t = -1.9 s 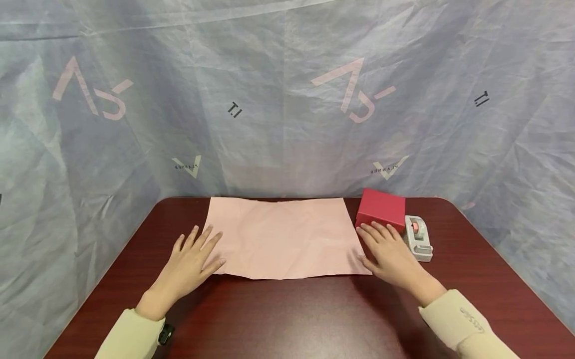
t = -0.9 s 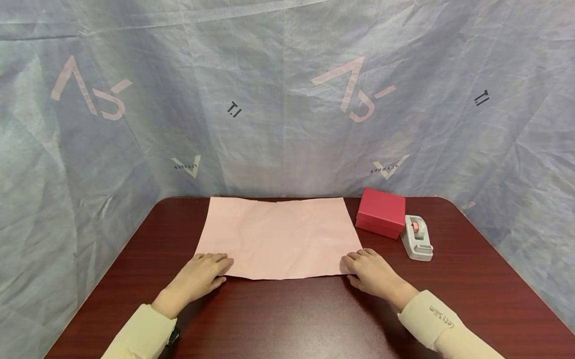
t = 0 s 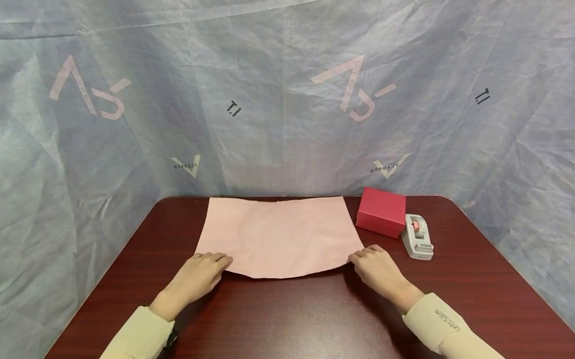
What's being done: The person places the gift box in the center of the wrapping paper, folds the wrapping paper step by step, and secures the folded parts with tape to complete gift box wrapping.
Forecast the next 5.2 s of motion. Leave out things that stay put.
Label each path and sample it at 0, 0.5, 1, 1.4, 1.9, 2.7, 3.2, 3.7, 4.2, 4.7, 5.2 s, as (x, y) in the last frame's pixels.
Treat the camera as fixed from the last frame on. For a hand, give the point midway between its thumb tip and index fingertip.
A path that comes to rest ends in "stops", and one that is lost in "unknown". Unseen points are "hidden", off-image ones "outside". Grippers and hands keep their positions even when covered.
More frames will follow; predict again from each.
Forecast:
pink wrapping paper: (279, 235) (281, 241) (283, 250) (282, 255) (283, 258) (278, 258) stops
left hand: (226, 266) (223, 270) (218, 279) (213, 287) (217, 300) (227, 284) (250, 253) (283, 231) (314, 223) (332, 217) (341, 220)
right hand: (357, 263) (363, 266) (364, 281) (367, 297) (365, 307) (364, 292) (375, 247) (396, 228) (399, 218) stops

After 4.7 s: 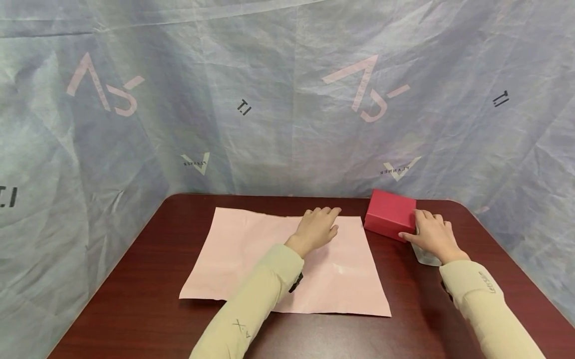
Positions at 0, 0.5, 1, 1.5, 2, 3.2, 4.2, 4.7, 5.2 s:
red gift box: (390, 215) (390, 214) (389, 216) (389, 220) (390, 222) (386, 225) (378, 219) (351, 218) (317, 224)
left hand: (340, 219) (349, 222) (357, 225) (368, 230) (369, 229) (366, 230) (356, 222) (329, 222) (294, 229)
right hand: (409, 223) (405, 223) (406, 224) (405, 229) (406, 229) (403, 232) (396, 227) (368, 225) (333, 233)

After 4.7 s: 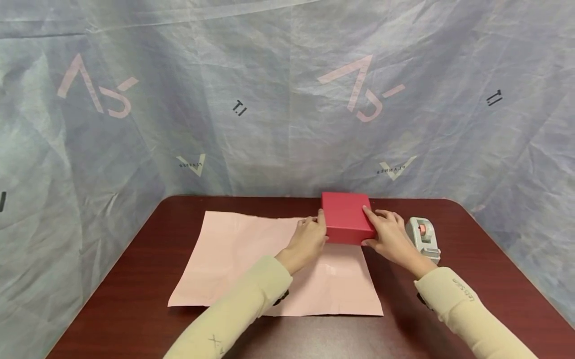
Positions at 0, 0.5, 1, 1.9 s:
red gift box: (348, 218) (313, 225) (283, 238) (274, 245)
left hand: (326, 222) (290, 230) (260, 245) (253, 252)
right hand: (365, 225) (329, 233) (298, 245) (292, 251)

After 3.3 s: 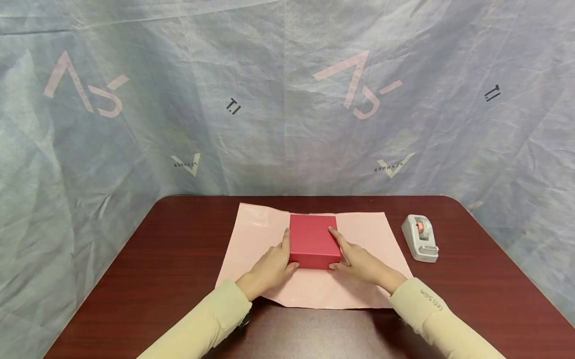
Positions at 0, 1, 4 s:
right hand: (332, 247) (349, 244) (364, 247)

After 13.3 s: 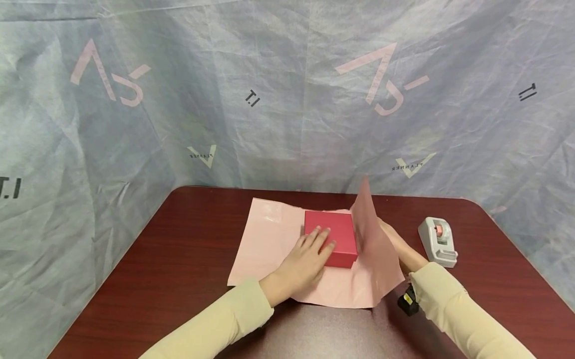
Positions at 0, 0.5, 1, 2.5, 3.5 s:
left hand: (331, 255) (358, 295) (359, 298) (334, 233) (318, 240)

